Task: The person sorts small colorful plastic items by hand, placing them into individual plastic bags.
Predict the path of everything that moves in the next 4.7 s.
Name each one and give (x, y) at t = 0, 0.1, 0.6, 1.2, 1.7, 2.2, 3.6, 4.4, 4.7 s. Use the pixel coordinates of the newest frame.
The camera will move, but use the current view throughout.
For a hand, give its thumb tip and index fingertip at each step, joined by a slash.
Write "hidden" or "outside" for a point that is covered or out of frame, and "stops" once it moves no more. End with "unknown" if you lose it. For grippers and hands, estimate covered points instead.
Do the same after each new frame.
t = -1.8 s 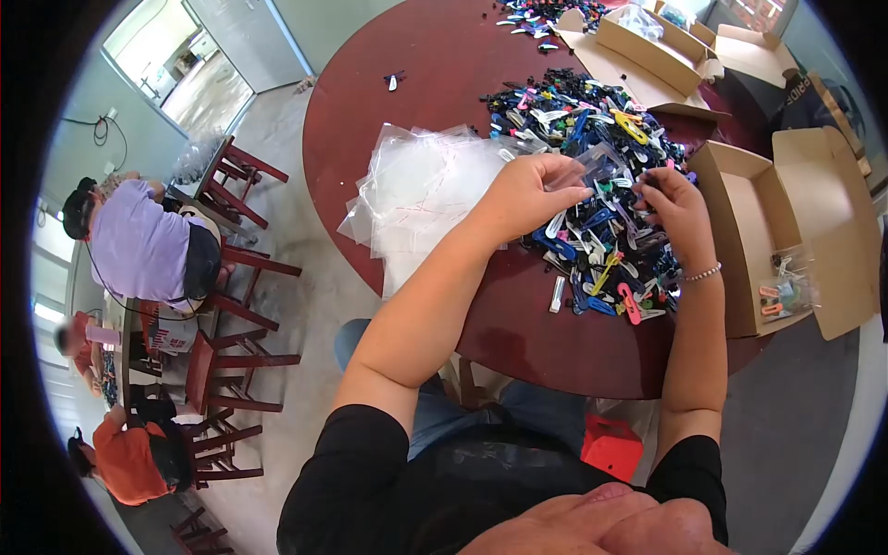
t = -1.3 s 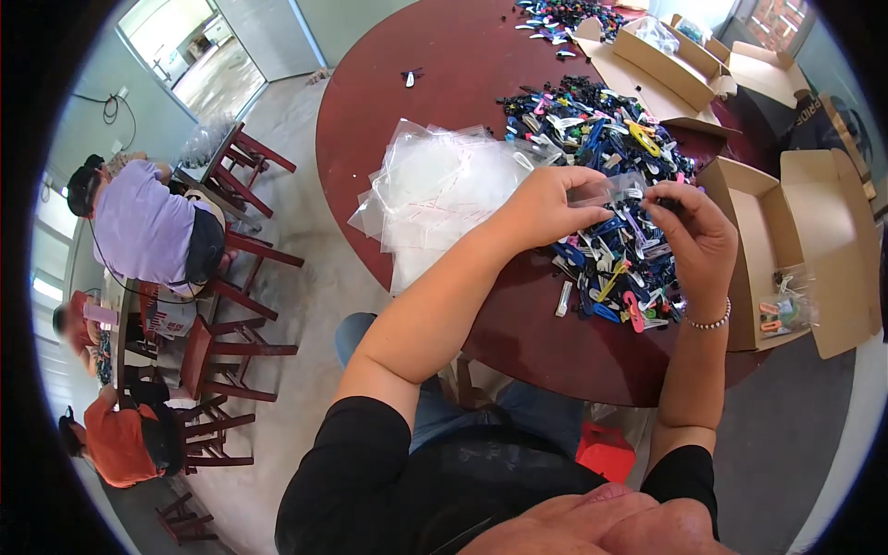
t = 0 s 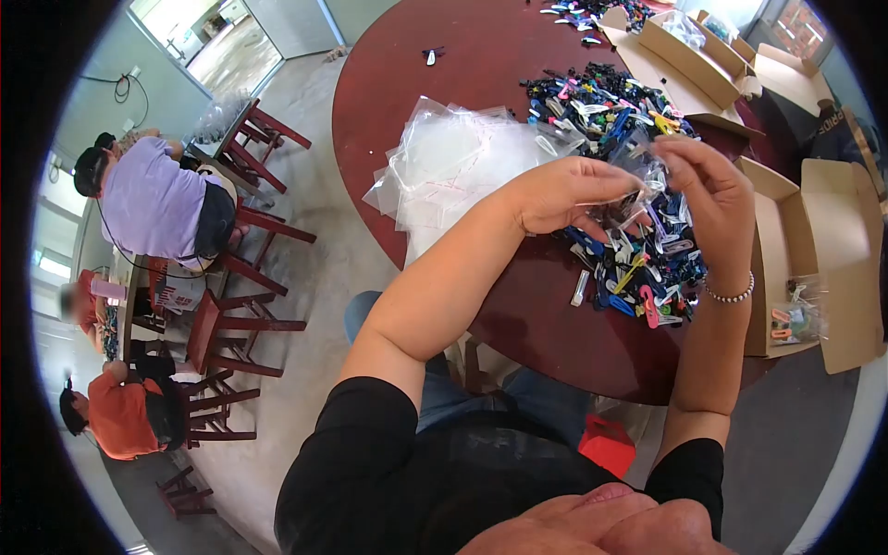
clear plastic bag: (631, 180) (630, 172) (657, 170) (802, 301) (800, 301) (801, 302) stops
small dark hair clips: (627, 211) (622, 202) (654, 191) (794, 305) (796, 290) (794, 295) hidden hidden hidden
left hand: (627, 177)/(646, 192) (618, 155)/(647, 183) (622, 166)/(641, 188) (628, 187)/(639, 188) (628, 190)/(637, 189) (631, 196)/(638, 193) (588, 148)/(583, 147) (585, 134)/(580, 131) (569, 115)/(575, 118)
right hand: (671, 161)/(660, 146) (684, 157)/(675, 136) (687, 173)/(685, 168) (819, 300)/(820, 301) (797, 316)/(814, 312) (814, 317)/(815, 318) (478, 185)/(466, 154) (520, 156)/(515, 152) (606, 163)/(618, 161)

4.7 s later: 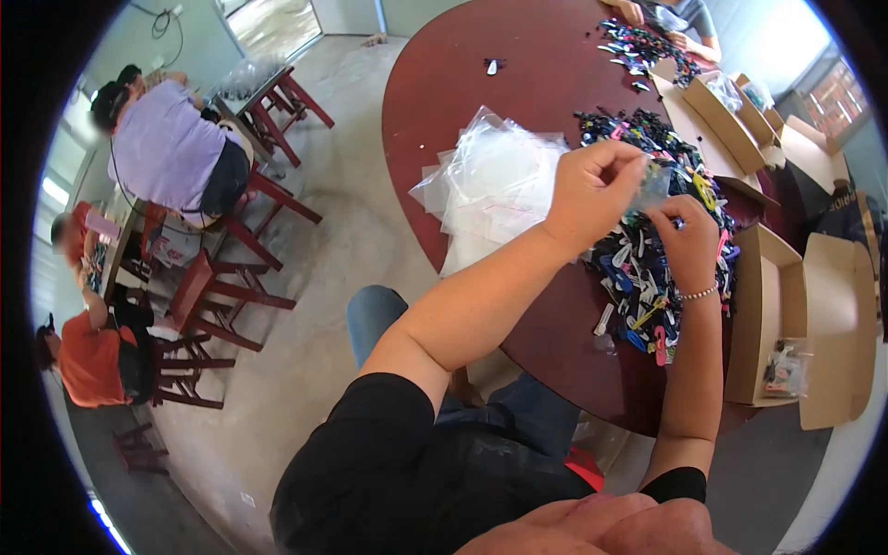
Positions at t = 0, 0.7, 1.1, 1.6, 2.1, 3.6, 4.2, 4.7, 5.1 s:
clear plastic bag: (647, 189) (688, 213) (710, 214) (675, 208) (669, 215) (684, 249) (682, 250) (675, 258) (677, 258)
clear plastic bag: (641, 186) (671, 212) (586, 207) (642, 201) stops
left hand: (642, 166)/(646, 170) (671, 246)/(668, 222) (584, 164)/(580, 135) (656, 210)/(657, 216) (658, 209)/(656, 222) (670, 258)/(674, 269) (662, 263)/(670, 273) (661, 264)/(666, 270) (664, 256)/(685, 254)
right hand: (654, 212)/(663, 213) (681, 234)/(692, 231) (716, 230)/(714, 231) (653, 255)/(662, 244) (666, 254)/(680, 245) (735, 256)/(747, 237) (680, 256)/(700, 230) (674, 259)/(689, 235) (676, 255)/(704, 225)

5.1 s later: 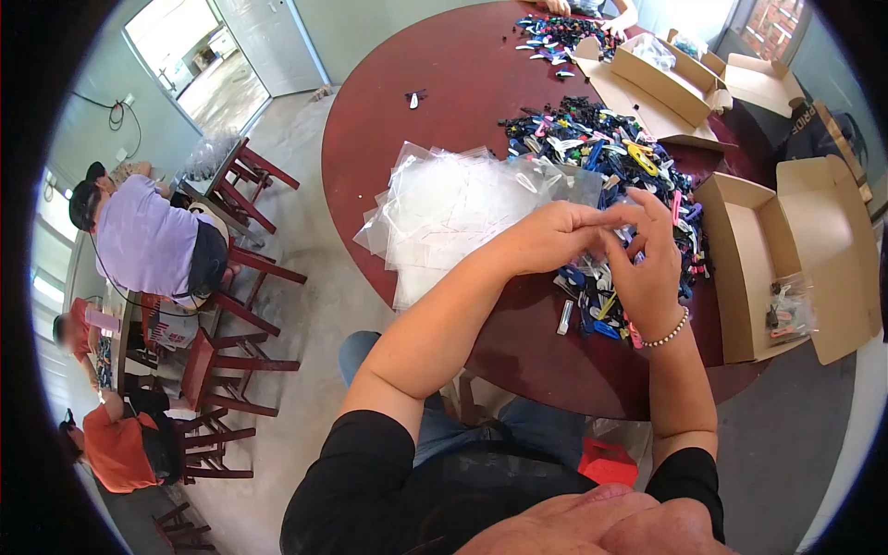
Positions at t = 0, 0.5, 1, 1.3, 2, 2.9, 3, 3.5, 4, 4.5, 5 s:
clear plastic bag: (613, 236) (617, 232) (614, 228) (637, 220) (619, 242) (610, 234) (609, 229) (614, 227) (616, 230) (614, 219) (597, 187)
small pink and black clips: hidden hidden hidden hidden hidden hidden hidden (698, 264) (696, 282) (673, 253) (646, 206)
left hand: (602, 237)/(625, 229) (596, 253)/(625, 227) (590, 250)/(615, 232) (590, 246)/(614, 230) (595, 282)/(627, 249) (588, 276)/(603, 260) (588, 265)/(605, 246) (592, 264)/(607, 243) (596, 263)/(608, 244) (598, 255)/(605, 239) (598, 229)/(602, 217)
right hand: (609, 233)/(629, 193) (621, 237)/(636, 200) (629, 239)/(616, 187) (622, 244)/(606, 195) (600, 278)/(568, 233) (655, 245)/(653, 208) (712, 224)/(713, 204) (710, 280)/(708, 253) (687, 302)/(698, 275) (677, 254)/(678, 256) (664, 189)/(643, 184)

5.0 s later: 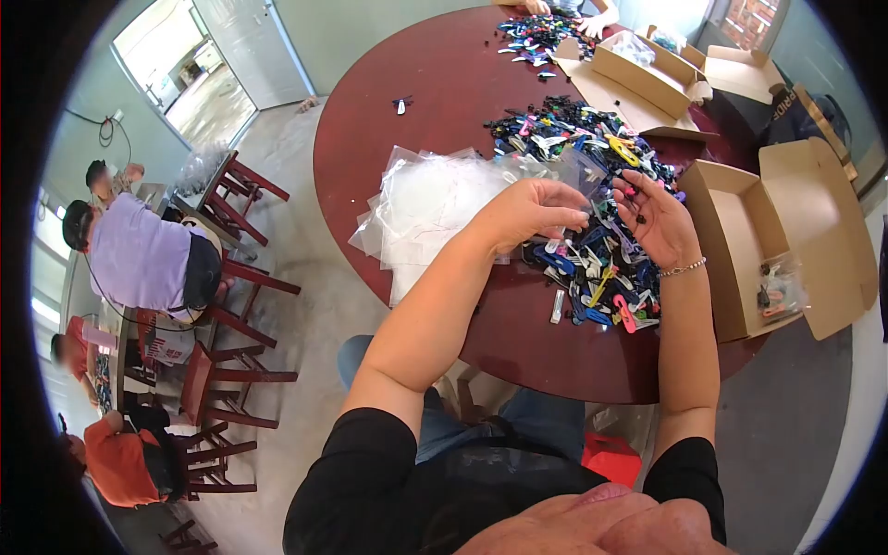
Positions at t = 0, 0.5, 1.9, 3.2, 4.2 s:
clear plastic bag: (580, 178) (577, 181) (575, 215) (594, 199) (571, 185)
small pink and black clips: (629, 194) (630, 205) hidden (557, 244) (548, 221)
left hand: (583, 217)/(586, 206) (581, 214)/(582, 207) (589, 248)/(599, 226) (590, 223)/(600, 219) (576, 191)/(584, 197)
right hand: (645, 176)/(625, 173) (633, 208)/(629, 195) (601, 222)/(594, 211) (643, 214)/(643, 198) (614, 292)/(620, 270)

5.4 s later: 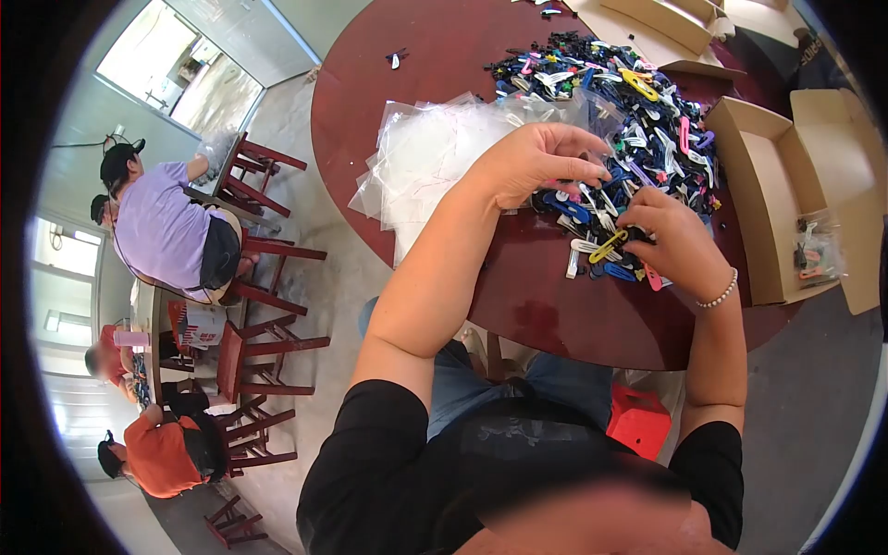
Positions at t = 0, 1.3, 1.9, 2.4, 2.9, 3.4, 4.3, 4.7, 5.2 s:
clear plastic bag: (590, 128) (588, 121) (603, 126) (565, 100) (544, 93) (540, 100) (517, 116) (514, 165) (534, 188)
yellow hair clip: (608, 247) (632, 163) (640, 170) (633, 166) (636, 165) (640, 158) (659, 170) stops
small pink and black clips: (566, 186) hidden hidden hidden hidden hidden hidden hidden (611, 218)
left hand: (596, 170)/(608, 153) (609, 167)/(607, 158) (616, 168)/(613, 162) (609, 162)/(608, 156) (618, 171)/(619, 160) (610, 164)/(613, 148) (605, 164)/(612, 141) (623, 215)/(639, 186) (621, 182)/(644, 188)
right hand: (632, 242)/(634, 231) (634, 176)/(623, 187) (625, 186)/(617, 197) (655, 167)/(644, 165) (655, 172)/(651, 182) (659, 166)/(659, 162) (607, 236)/(602, 227) (669, 155)/(667, 135) (648, 174)/(645, 169)

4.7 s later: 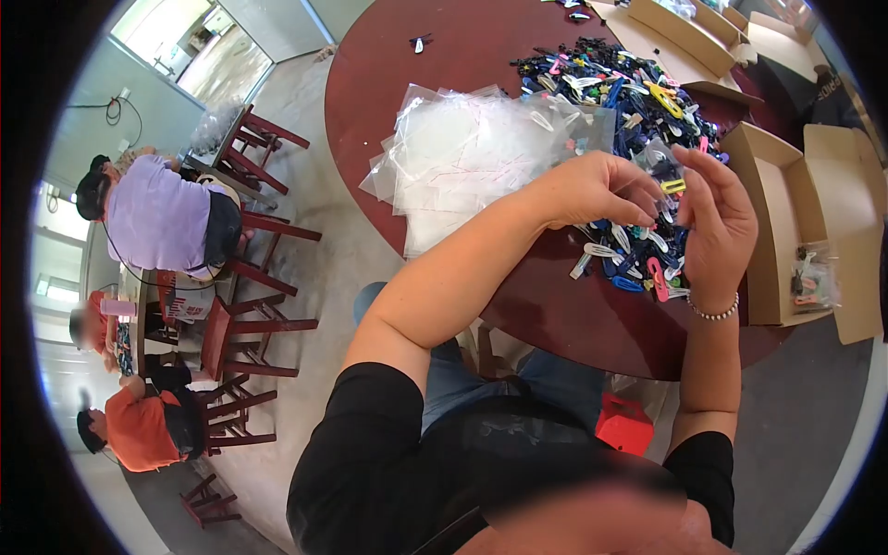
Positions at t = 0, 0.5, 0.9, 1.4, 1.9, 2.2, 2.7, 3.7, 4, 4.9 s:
clear plastic bag: (652, 173) (652, 194) (806, 209) (815, 276) (815, 277) (814, 276) (815, 275) (823, 293) stops
small pink and black clips: hidden (633, 228) (786, 212) (803, 264) (803, 261) (802, 259) (803, 258) hidden hidden hidden
left hand: (644, 226)/(660, 199) (648, 194)/(665, 201) (649, 192)/(662, 182) (649, 205)/(665, 192) (648, 204)/(663, 193) (649, 202)/(663, 191) (650, 206)/(665, 193) (583, 512)/(644, 501) outside (570, 130)/(559, 99)
right hand: (698, 174)/(698, 156) (673, 189)/(670, 184) (824, 213)/(823, 207) (824, 287)/(824, 289) (829, 293)/(832, 292) (826, 291)/(832, 289) (825, 296)/(830, 291) (730, 245)/(742, 226) (726, 245)/(738, 225) (726, 248)/(735, 226)

